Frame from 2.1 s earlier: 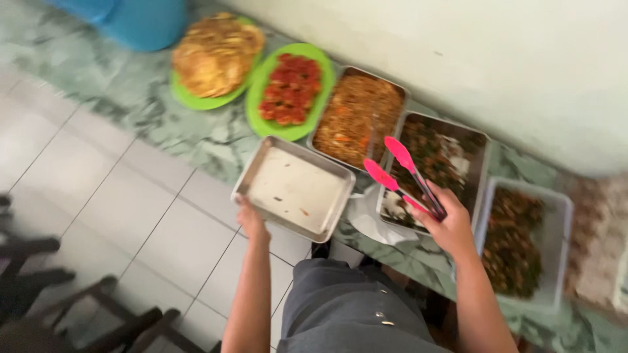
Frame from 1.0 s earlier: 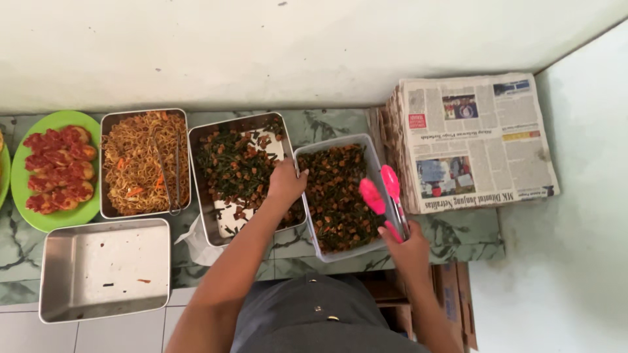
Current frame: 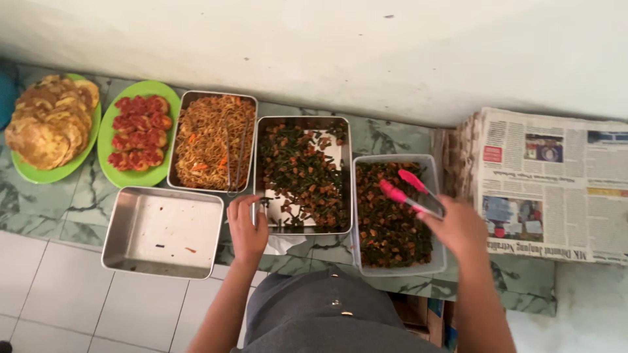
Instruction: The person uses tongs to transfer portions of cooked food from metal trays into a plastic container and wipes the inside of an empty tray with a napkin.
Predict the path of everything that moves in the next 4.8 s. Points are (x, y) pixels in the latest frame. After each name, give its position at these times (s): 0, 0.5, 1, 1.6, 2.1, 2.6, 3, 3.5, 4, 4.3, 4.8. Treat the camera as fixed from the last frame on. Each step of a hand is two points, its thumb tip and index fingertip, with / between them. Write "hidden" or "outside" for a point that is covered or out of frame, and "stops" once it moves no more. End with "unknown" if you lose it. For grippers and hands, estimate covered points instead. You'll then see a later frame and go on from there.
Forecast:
pink-tipped tongs: (412, 195) (295, 166) (313, 181) (333, 135) (321, 152) (387, 187) (393, 242) (389, 223) (382, 222) (381, 220) (396, 217)
metal tray of green bean stir-fry: (303, 175) (299, 174) (296, 171) stops
left hand: (259, 212)/(256, 198) (255, 216)/(247, 194) (255, 209)/(251, 187) (253, 206)/(247, 185) (253, 205)/(248, 185) (259, 206)/(249, 186) (268, 211)/(252, 190) (258, 210)/(246, 190) stops
right hand: (416, 217)/(432, 198) (306, 182)/(307, 163) (329, 195)/(328, 179) (342, 151)/(351, 139) (328, 169)/(336, 158) (389, 208)/(401, 194) (397, 271)/(413, 235) (395, 249)/(409, 212) (378, 235)/(393, 216) (382, 234)/(392, 221) (403, 239)/(410, 228)

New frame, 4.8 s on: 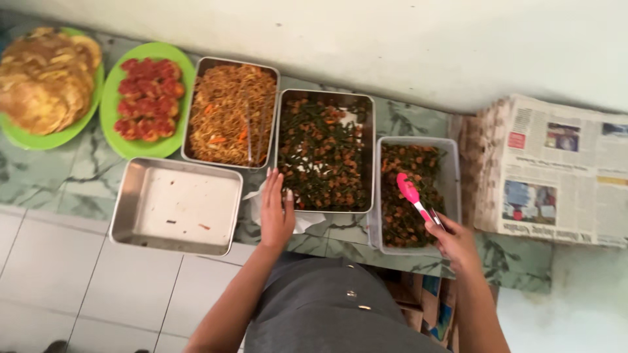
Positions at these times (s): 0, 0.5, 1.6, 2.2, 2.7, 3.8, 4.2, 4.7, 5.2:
pink-tipped tongs: (420, 203) (402, 180) (435, 185) (412, 185) (401, 190) (427, 202) (337, 178) (358, 155) (370, 120)
left hand: (289, 194)/(280, 174) (284, 191)/(279, 172) (290, 177)/(291, 161) (288, 180)/(288, 163) (285, 183)/(287, 167) (275, 186)/(275, 168) (275, 185)/(275, 168) (275, 180)/(275, 164) (276, 173)/(279, 159)
right hand: (428, 224)/(432, 213) (412, 203)/(419, 186) (437, 211)/(450, 194) (409, 207)/(436, 182) (398, 201)/(411, 186) (434, 224)/(441, 207) (346, 206)/(360, 174) (372, 175)/(375, 155) (380, 137)/(388, 126)

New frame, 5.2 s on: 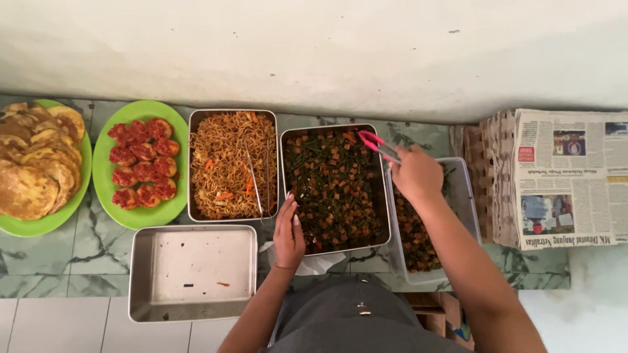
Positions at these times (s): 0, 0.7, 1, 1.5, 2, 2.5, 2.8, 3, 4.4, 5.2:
pink-tipped tongs: (380, 147) (344, 189) (458, 231) (439, 238) (414, 208) (405, 208) (413, 208) (425, 214) (338, 226) (469, 239)
left hand: (294, 218)/(295, 203) (296, 214)/(296, 200) (299, 215)/(298, 202) (298, 228)/(297, 212) (299, 235)/(299, 220) (302, 237)/(302, 222) (300, 238)/(299, 223) (297, 240)/(296, 224) (286, 236)/(285, 219) (302, 228)/(302, 212)
right hand: (394, 164)/(399, 151) (356, 210)/(362, 187) (467, 255)/(483, 229) (440, 264)/(463, 237) (407, 226)/(429, 208) (403, 220)/(412, 208) (423, 231)/(421, 219) (435, 235)/(434, 224) (354, 244)/(355, 224) (477, 260)/(486, 250)

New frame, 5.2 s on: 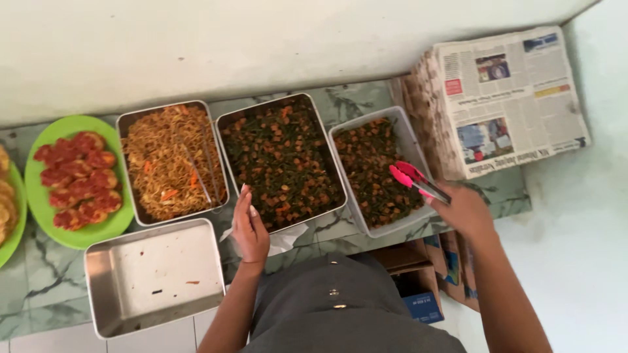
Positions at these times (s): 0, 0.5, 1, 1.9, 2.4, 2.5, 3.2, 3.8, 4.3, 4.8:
pink-tipped tongs: (418, 182) (424, 193) (383, 200) (378, 164) (365, 172) (365, 175) (382, 176) (373, 146) (303, 123) (325, 148)
left hand: (251, 208)/(248, 192) (260, 209)/(258, 193) (262, 210)/(260, 195) (262, 208)/(259, 193) (264, 205)/(262, 190) (264, 205)/(261, 190) (254, 205)/(252, 190) stops
right hand: (427, 199)/(435, 189) (435, 210)/(445, 209) (393, 211)/(407, 217) (384, 188)/(398, 157) (366, 186)/(378, 168) (365, 186)/(377, 171) (399, 191)/(397, 188) (396, 167)/(393, 158) (315, 144)/(327, 117) (342, 167)/(350, 149)

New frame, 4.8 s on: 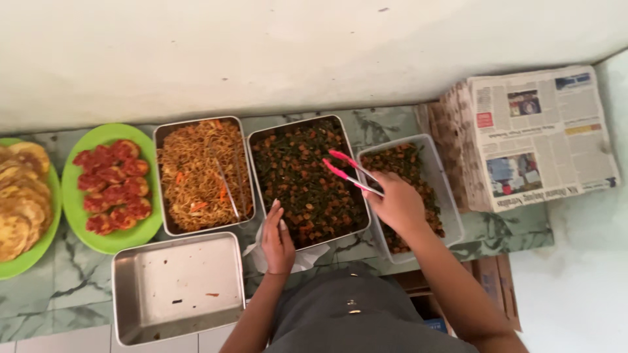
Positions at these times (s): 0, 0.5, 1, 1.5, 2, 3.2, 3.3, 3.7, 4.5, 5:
pink-tipped tongs: (353, 172) (431, 233) (402, 200) (390, 185) (392, 192) (338, 190) (337, 199) (323, 151) (333, 186) (322, 218)
left hand: (281, 220)/(281, 208) (280, 225)/(278, 211) (277, 249)/(275, 234) (290, 261)/(289, 245) (289, 260)/(287, 245) (270, 236)/(268, 220) (268, 231)/(266, 215) (266, 223)/(266, 208) (270, 222)/(269, 209) (265, 230)/(264, 214)
right hand: (369, 192)/(377, 174) (446, 262)/(454, 226) (408, 222)/(421, 190) (393, 201)/(401, 182) (407, 203)/(401, 200) (352, 212)/(361, 190) (348, 216)/(353, 195) (331, 168)/(340, 156) (344, 206)/(351, 188) (339, 237)/(341, 219)

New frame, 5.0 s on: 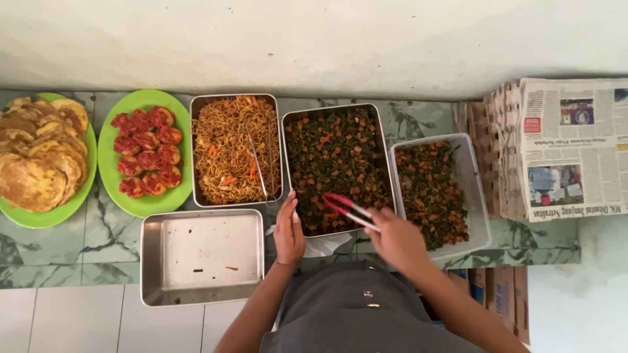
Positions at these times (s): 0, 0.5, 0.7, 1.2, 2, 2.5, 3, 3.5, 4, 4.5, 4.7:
pink-tipped tongs: (351, 211) (378, 198) (368, 172) (465, 234) (432, 184) (430, 193) (416, 190) (415, 195) (434, 200) (449, 195) (399, 173)
left hand: (295, 215)/(295, 200) (294, 216)/(296, 201) (295, 215)/(296, 200) (310, 216)/(310, 202) (332, 229)/(334, 215) (328, 229)/(330, 214) (323, 227)/(327, 212) (317, 223)/(320, 208) (309, 223)/(311, 207) (302, 220)/(302, 206) (300, 219)/(300, 206)
right hand: (367, 231)/(370, 214) (392, 218)/(396, 198) (379, 194)/(387, 178) (482, 261)/(484, 229) (438, 202)/(445, 184) (428, 216)/(453, 195) (413, 205)/(428, 185) (422, 212)/(420, 204) (446, 215)/(441, 216) (464, 212)/(457, 215) (419, 195)/(410, 185)

